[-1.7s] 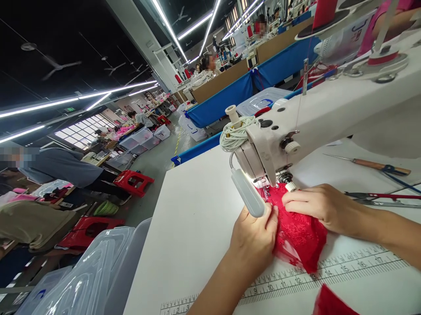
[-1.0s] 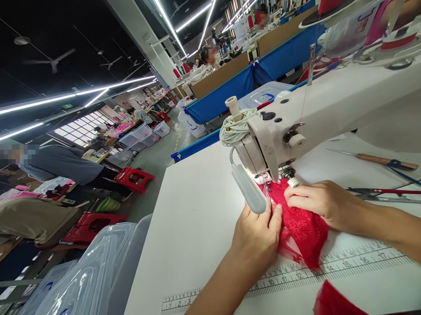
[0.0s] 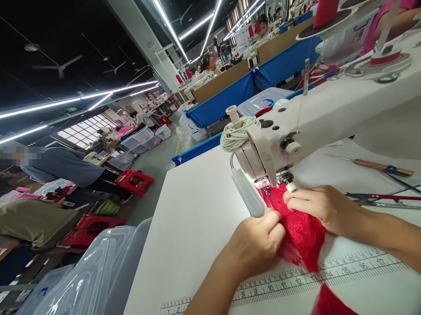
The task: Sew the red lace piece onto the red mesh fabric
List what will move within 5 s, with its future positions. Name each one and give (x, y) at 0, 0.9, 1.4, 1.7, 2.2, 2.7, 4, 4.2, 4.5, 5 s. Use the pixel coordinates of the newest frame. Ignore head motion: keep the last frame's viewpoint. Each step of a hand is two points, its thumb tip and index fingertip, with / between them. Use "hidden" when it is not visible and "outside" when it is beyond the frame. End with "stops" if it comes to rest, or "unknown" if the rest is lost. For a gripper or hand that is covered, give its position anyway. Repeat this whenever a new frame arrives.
red lace piece: (299, 227) (299, 224) (296, 218) (296, 216) (292, 213) (282, 199) (283, 198) (284, 196) stops
red mesh fabric: (331, 304) (331, 304) (332, 301) (337, 307) outside (317, 302) (325, 307) (326, 308) (331, 309) outside
left hand: (274, 231)/(275, 239) (324, 281)/(283, 213) (316, 263)/(279, 207) (289, 238)/(277, 210) (268, 225)/(276, 229) unknown

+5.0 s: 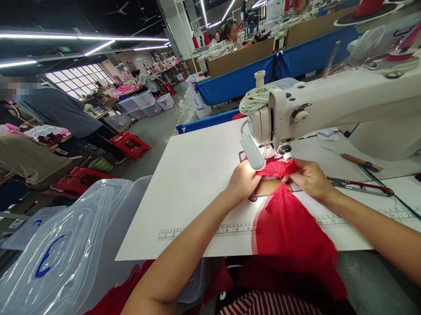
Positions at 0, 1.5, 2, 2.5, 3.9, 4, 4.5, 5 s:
red lace piece: (278, 168) (278, 181) (278, 189) (278, 190) (278, 187) stops
red mesh fabric: (295, 232) (290, 235) (287, 235) (285, 234) (289, 235) stops
left hand: (256, 174)/(260, 179) (263, 179)/(260, 187) (261, 188)/(267, 179) (259, 186)/(265, 179) (260, 185)/(266, 175) stops
right hand: (279, 171)/(284, 178) (299, 175)/(282, 181) (287, 180)/(271, 184) (288, 183)/(270, 182) (281, 177)/(269, 178) (281, 177)/(270, 180) (284, 178)/(269, 180) (282, 177)/(267, 175)

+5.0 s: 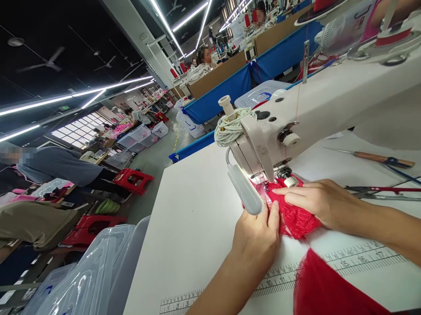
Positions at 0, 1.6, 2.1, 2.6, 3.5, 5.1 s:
red lace piece: (295, 214) (293, 215) (294, 214) (293, 213) (288, 205) (270, 191)
red mesh fabric: (328, 288) (326, 284) (326, 284) (326, 286) (330, 287) (290, 235)
left hand: (269, 218)/(274, 201) (268, 219)/(277, 204) (269, 219)/(277, 205) (270, 217)/(277, 203) (269, 214)/(280, 218) unknown

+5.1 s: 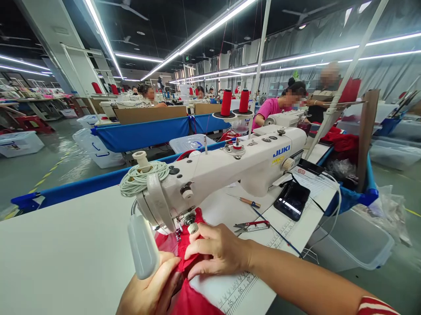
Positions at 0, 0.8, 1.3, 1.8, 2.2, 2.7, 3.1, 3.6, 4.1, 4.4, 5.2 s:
red lace piece: (181, 247) (179, 244) (181, 244) (186, 242) (186, 242) (188, 246) (182, 240) (188, 245) (180, 244) (180, 248) (176, 255)
red mesh fabric: (192, 301) (195, 302) (193, 304) (191, 304) (191, 304) (190, 307) (194, 308) outside outside outside outside
right hand: (183, 275)/(185, 257) (184, 273)/(189, 262) (194, 251)/(185, 247) (209, 228)/(196, 234) (208, 231)/(196, 235) (195, 261)/(181, 247) (182, 265)/(183, 260) (187, 266)/(188, 274) (187, 243)/(196, 253) (183, 252)/(189, 255) (180, 262)/(182, 261)

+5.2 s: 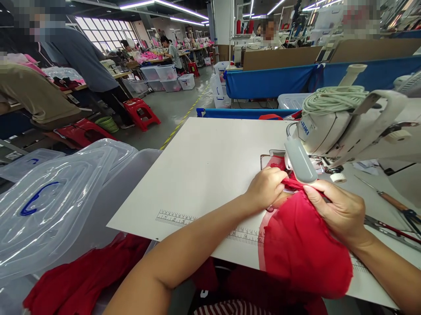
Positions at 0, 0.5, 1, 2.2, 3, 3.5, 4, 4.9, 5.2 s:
red lace piece: (291, 181) (292, 181) (293, 181) (301, 186) (298, 193) (299, 193) (300, 193) (300, 190) (298, 190)
left hand: (279, 183)/(283, 189) (283, 183)/(284, 186) (286, 187)/(289, 184) (284, 182)/(282, 194) (289, 208)/(290, 191) (290, 210)/(291, 191) (287, 209)/(290, 191) (308, 218)/(291, 189) (303, 217)/(290, 187)
right hand: (306, 186)/(303, 187) (308, 187)/(304, 188) (310, 185)/(307, 188) (304, 187)/(297, 189) (307, 188)/(306, 197) (296, 192)/(305, 196) (301, 189)/(305, 194) (298, 190)/(304, 193) (303, 189)/(302, 191)

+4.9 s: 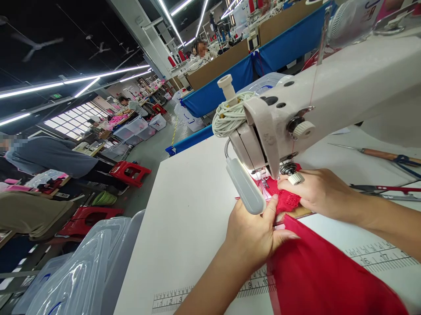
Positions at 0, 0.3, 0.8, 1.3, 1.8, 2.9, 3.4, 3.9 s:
red lace piece: (283, 196) (282, 196) (281, 199) (281, 197) (280, 194) (272, 186) stops
left hand: (301, 237)/(275, 197) (299, 232)/(274, 195) (311, 242)/(277, 201) (309, 237)/(275, 197) (275, 206)/(268, 205) (265, 200)/(271, 206) (268, 200)/(273, 202) (258, 204)/(270, 205)
right hand: (283, 195)/(290, 195) (286, 193)/(287, 194) (296, 193)/(294, 204) (283, 199)/(291, 200) (295, 190)/(284, 192) unknown

